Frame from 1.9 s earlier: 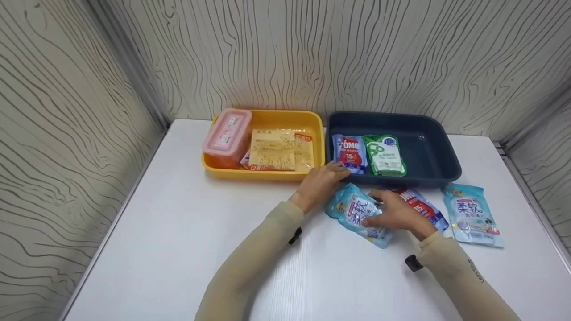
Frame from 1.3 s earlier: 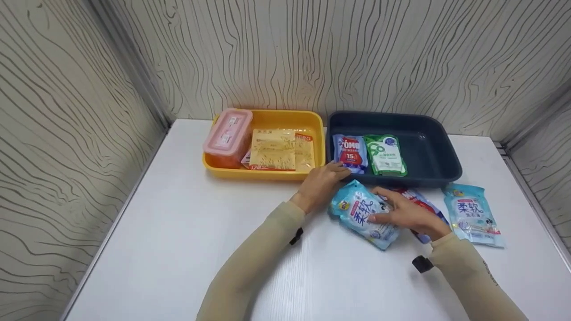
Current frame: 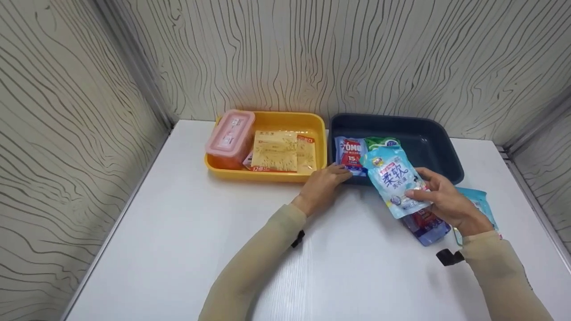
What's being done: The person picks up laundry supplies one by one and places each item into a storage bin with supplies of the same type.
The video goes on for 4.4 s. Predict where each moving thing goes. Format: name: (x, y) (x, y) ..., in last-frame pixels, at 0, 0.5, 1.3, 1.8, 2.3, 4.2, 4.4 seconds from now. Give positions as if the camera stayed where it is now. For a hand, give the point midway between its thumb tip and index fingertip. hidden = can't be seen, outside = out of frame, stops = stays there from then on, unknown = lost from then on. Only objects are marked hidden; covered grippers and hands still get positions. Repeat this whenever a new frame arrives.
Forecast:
light blue detergent pouch: (397, 181) (417, 157) (434, 143) (433, 143) (429, 147) (420, 158) (420, 158)
right hand: (412, 189) (433, 169) (454, 158) (452, 158) (450, 157) stops

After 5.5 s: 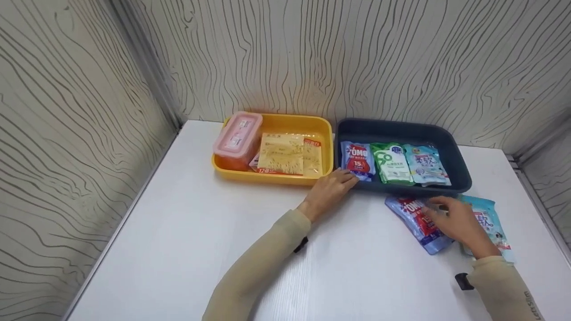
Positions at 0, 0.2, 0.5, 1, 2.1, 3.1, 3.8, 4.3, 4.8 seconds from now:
blue and red OMO detergent pouch: (419, 222) (418, 222) (418, 222) (416, 225) (424, 232) (426, 226) (427, 224) (426, 214) (423, 198)
right hand: (431, 213) (428, 217) (429, 217) (431, 227) (437, 228) (434, 223) (435, 219) (436, 211) (437, 199)

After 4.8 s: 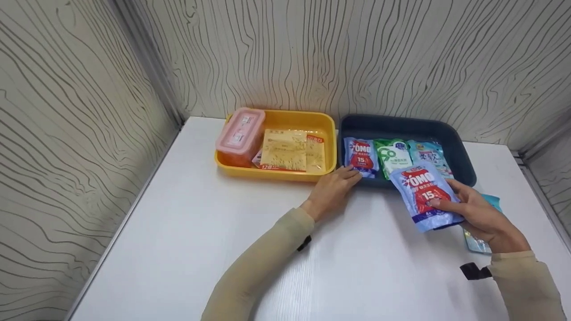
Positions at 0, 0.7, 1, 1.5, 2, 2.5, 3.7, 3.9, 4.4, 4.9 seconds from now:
blue and red OMO detergent pouch: (427, 194) (421, 172) (418, 167) (412, 154) (399, 153) (390, 152) (385, 157) stops
right hand: (442, 196) (437, 178) (434, 174) (426, 162) (414, 159) (405, 158) (401, 168) (401, 170) (403, 174) (414, 167)

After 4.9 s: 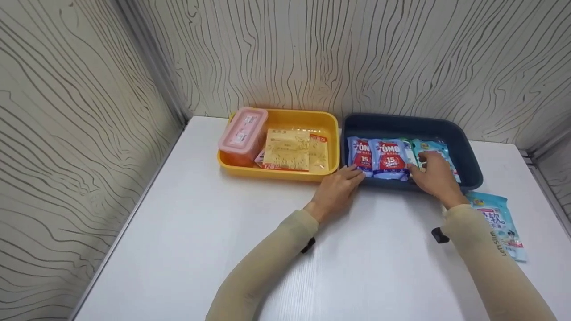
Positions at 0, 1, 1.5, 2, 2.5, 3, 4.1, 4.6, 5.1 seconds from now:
light blue detergent pouch: (497, 225) (497, 225) (490, 224) (491, 225) (492, 227) (493, 229) (504, 224) (511, 221) (511, 215)
right hand: (419, 167) (497, 186) (509, 219) (509, 223) (509, 232) (511, 232) (521, 225) (519, 219) (522, 210)

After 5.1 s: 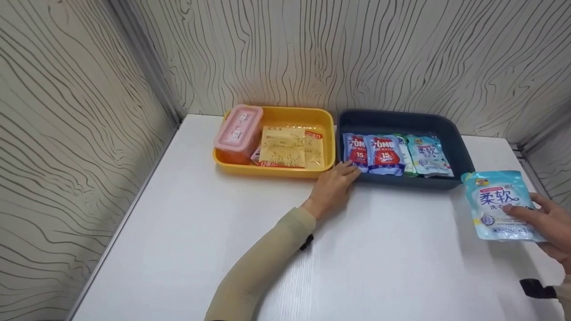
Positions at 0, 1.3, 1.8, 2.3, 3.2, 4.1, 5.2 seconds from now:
light blue detergent pouch: (503, 205) hidden hidden (445, 140) (430, 144) (424, 150) (423, 155)

